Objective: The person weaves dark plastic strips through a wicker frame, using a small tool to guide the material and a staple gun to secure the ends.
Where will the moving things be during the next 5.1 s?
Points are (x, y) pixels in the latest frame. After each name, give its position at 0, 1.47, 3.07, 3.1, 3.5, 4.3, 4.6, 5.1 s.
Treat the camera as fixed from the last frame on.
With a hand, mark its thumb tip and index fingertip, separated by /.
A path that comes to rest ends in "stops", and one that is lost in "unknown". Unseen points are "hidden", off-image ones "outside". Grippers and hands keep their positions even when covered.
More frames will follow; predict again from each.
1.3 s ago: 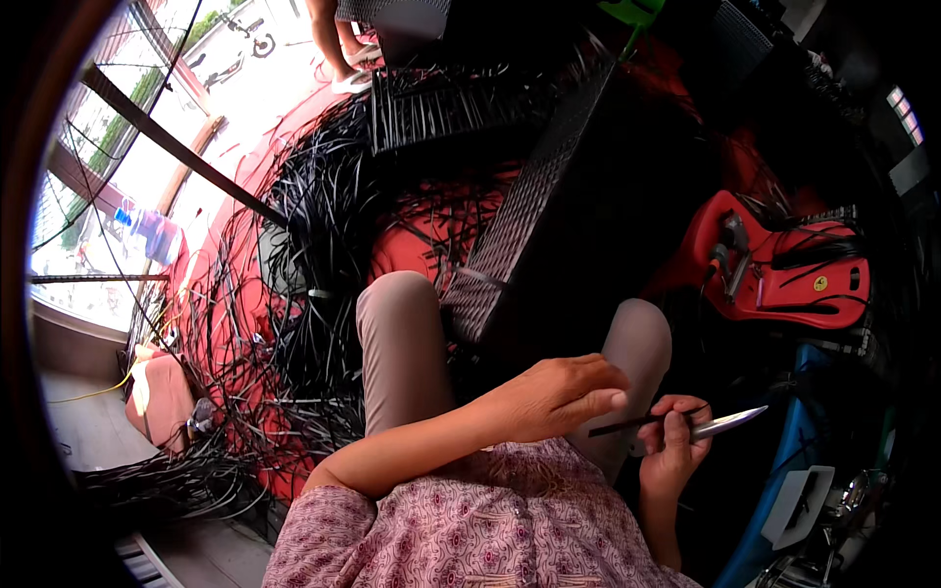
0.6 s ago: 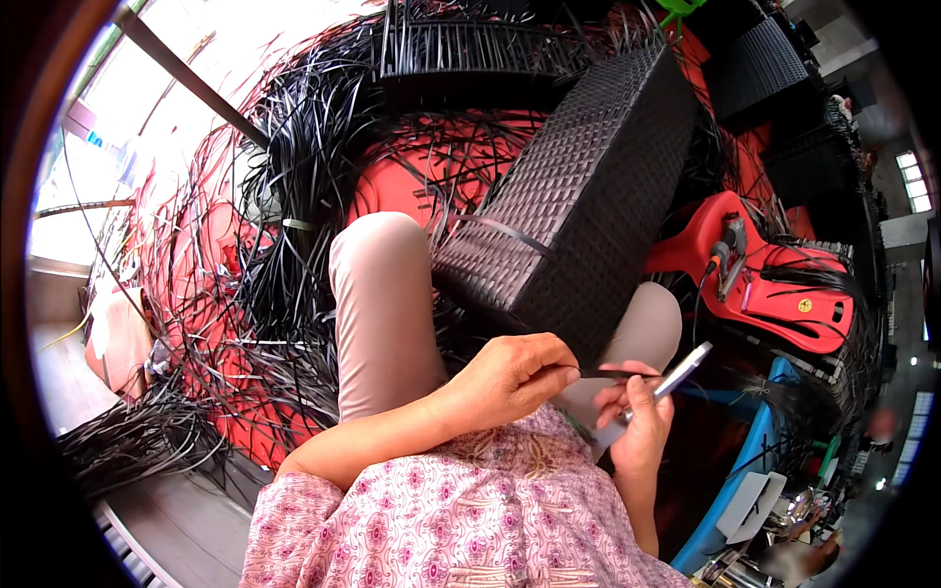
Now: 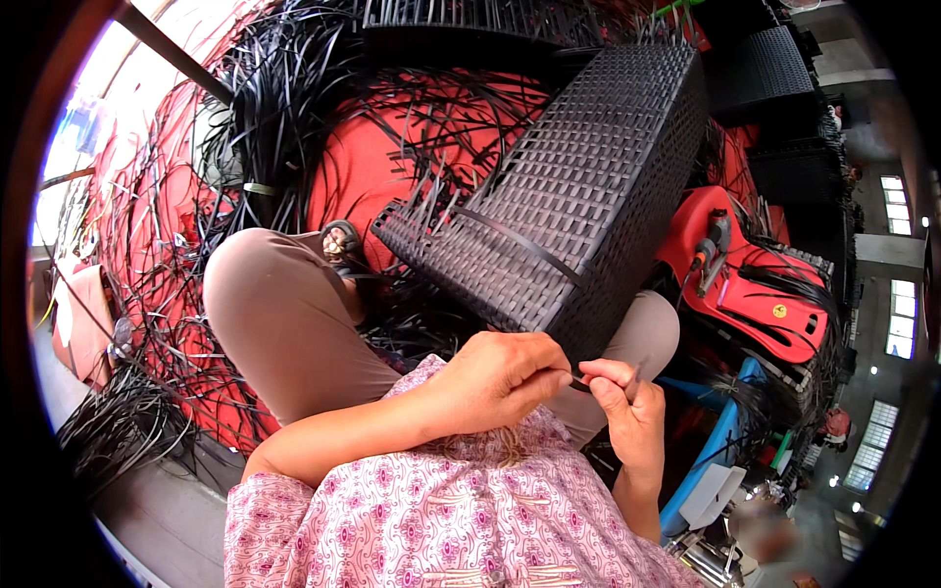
small metal weaving tool: (634, 387) (670, 295) (646, 299) (647, 300) (653, 303) (655, 294) (653, 285) (643, 286)
dark plastic strip: (579, 381) (600, 292) (607, 307) (608, 308) (611, 308) (608, 309) stops
dark woven wicker frame: (573, 198) (573, 198) (546, 201) stops
left hand: (562, 380)/(558, 375) (556, 294)/(529, 284) (578, 388)/(601, 335) (579, 391)/(601, 337) (593, 396)/(577, 326) (582, 390)/(565, 338) stops
right hand: (591, 382)/(587, 371) (627, 308)/(630, 311) (626, 307)/(640, 320) (626, 308)/(640, 321) (627, 308)/(643, 323) (616, 306)/(625, 320) stops

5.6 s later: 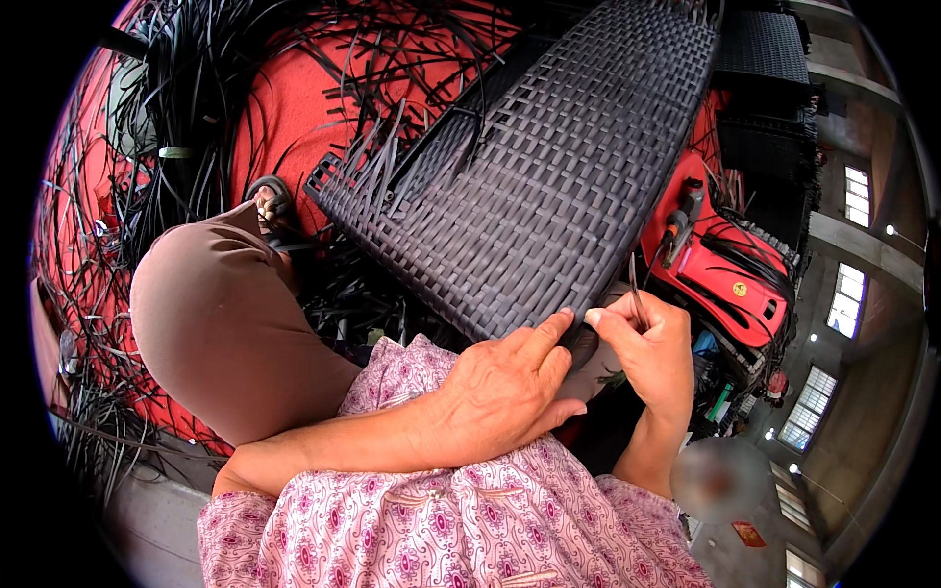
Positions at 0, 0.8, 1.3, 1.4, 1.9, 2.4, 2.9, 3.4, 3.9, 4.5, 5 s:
small metal weaving tool: (637, 297) (649, 308) (647, 314) (647, 312) (643, 312) (636, 304) stops
dark plastic strip: (587, 325) (592, 325) (588, 328) (589, 328) (587, 335) (596, 357) (601, 367) stops
left hand: (577, 412)/(556, 360) (569, 411)/(551, 364) (558, 403)/(552, 366) (556, 403)/(551, 367) (552, 407)/(551, 373) (558, 434)/(558, 399) (570, 453)/(532, 426) (574, 452)/(534, 426) (573, 459)/(538, 433) stops

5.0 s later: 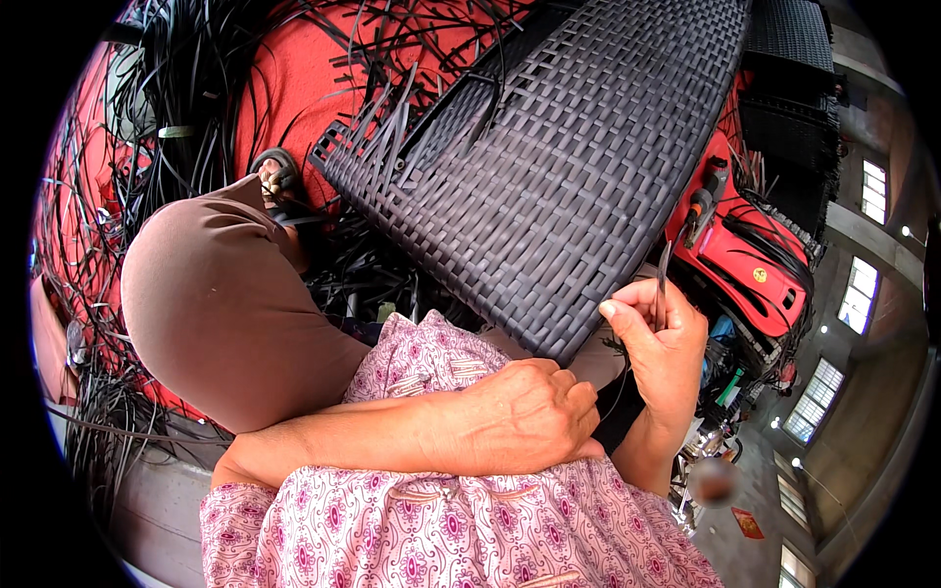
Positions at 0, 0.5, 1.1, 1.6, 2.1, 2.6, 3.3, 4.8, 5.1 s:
small metal weaving tool: (662, 288) (661, 288) (660, 288) (660, 287) (661, 288) (653, 291) hidden (641, 313) (634, 307)
dark plastic strip: (626, 363) (626, 363) (625, 364) (626, 362) (630, 363) (632, 367) hidden (614, 409) (613, 406)
dark woven wicker frame: (556, 160) (553, 160) (557, 160) (555, 159) (555, 158) (557, 158) (556, 160) (581, 163) (576, 159)
left hand: (590, 454)/(560, 426) (588, 455)/(560, 426) (588, 456)/(559, 426) (588, 455)/(555, 426) (593, 453)/(560, 421) (592, 450)/(559, 418) (593, 453)/(557, 419) (575, 306)/(580, 278) (575, 285)/(580, 292)

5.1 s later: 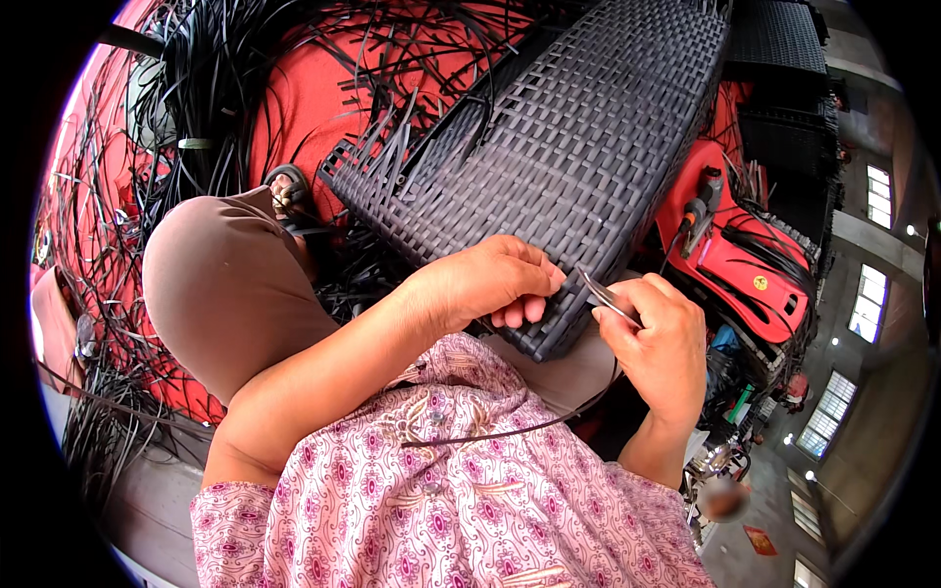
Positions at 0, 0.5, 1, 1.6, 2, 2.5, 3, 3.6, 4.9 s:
small metal weaving tool: (612, 301) (623, 300) (663, 293) (644, 298) (644, 291) (643, 282) (638, 283) (640, 271) (645, 308)
dark plastic strip: (595, 398) (592, 394) (610, 346) (556, 359) (551, 352) (548, 327) (539, 326) (537, 305) (536, 324)
left hand: (555, 282)/(562, 291) (554, 283)/(560, 291) (562, 291)/(556, 296) (548, 288)/(547, 276) (537, 322)/(556, 292) (541, 301)/(546, 278) (538, 299)/(544, 272) (542, 277)/(537, 276) (535, 302)/(535, 277)
right hand: (609, 316)/(616, 309) (599, 315)/(613, 309) (610, 312)/(616, 286) (603, 314)/(609, 308) (600, 309)/(606, 305) (593, 306)/(600, 306) (590, 308)/(599, 309) (589, 291)/(599, 291) (605, 322)/(614, 316)

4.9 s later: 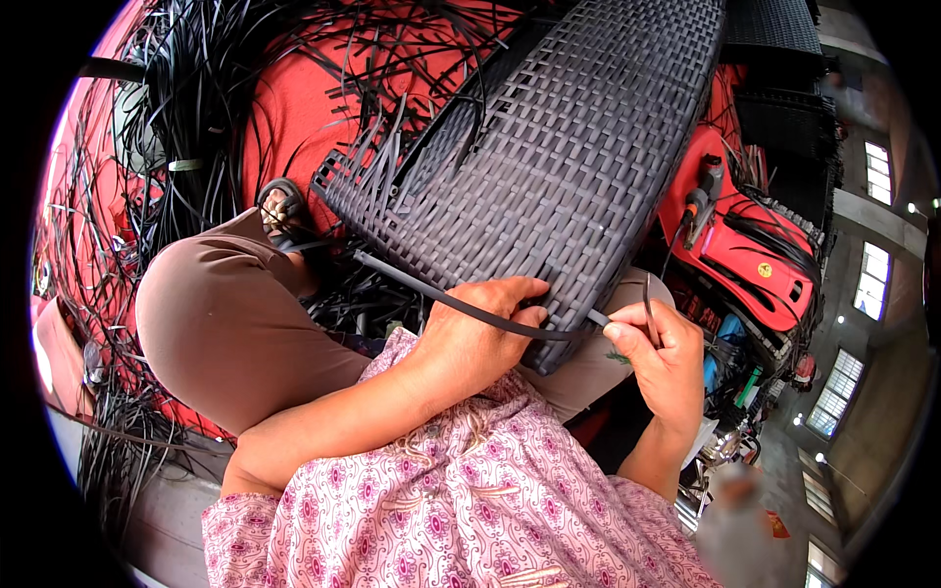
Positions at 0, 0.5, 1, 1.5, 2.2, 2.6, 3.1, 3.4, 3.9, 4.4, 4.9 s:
dark plastic strip: (540, 334) (534, 332) (534, 329) (533, 334) (540, 309) (531, 322) (533, 332) (535, 323) (536, 313) (531, 324) (531, 326)
left hand: (537, 312)/(536, 286) (526, 304)/(530, 279) (519, 288)/(526, 275) (521, 284)/(532, 270) (518, 276)/(510, 275) (514, 273)/(509, 264) (518, 304)/(525, 279) (519, 316)/(525, 280) (514, 321)/(520, 285) (524, 310)/(521, 268) (516, 294)/(510, 269)

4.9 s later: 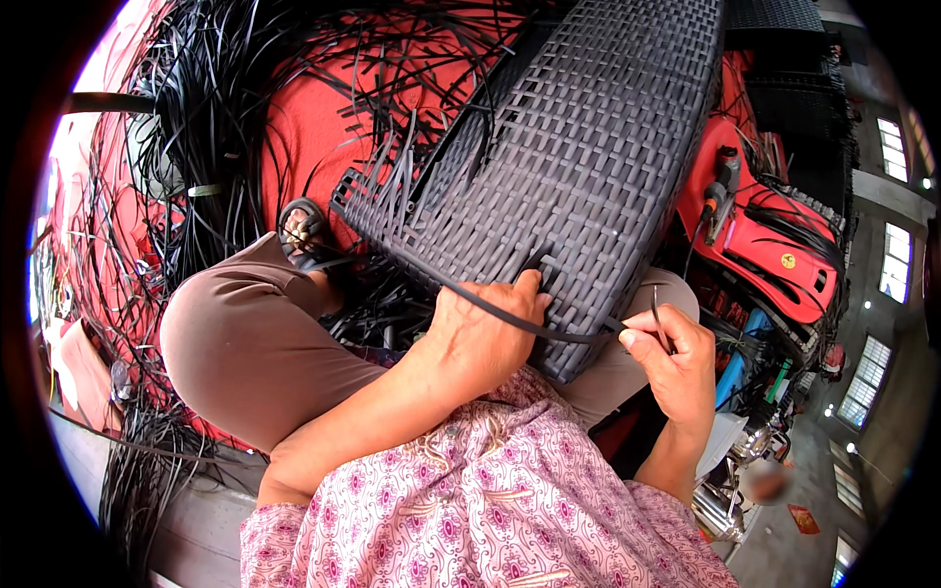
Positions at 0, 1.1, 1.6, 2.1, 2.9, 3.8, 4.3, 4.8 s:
dark plastic strip: (550, 334) (541, 340) (541, 329) (543, 331) (537, 348) (531, 359) (540, 348) (534, 336)
left hand: (534, 302)/(527, 279) (521, 300)/(523, 278) (525, 306)/(523, 281) (529, 314)/(529, 279) (530, 319)/(520, 280) (539, 336)/(516, 286) (537, 328)/(526, 286) (515, 301)/(519, 268)

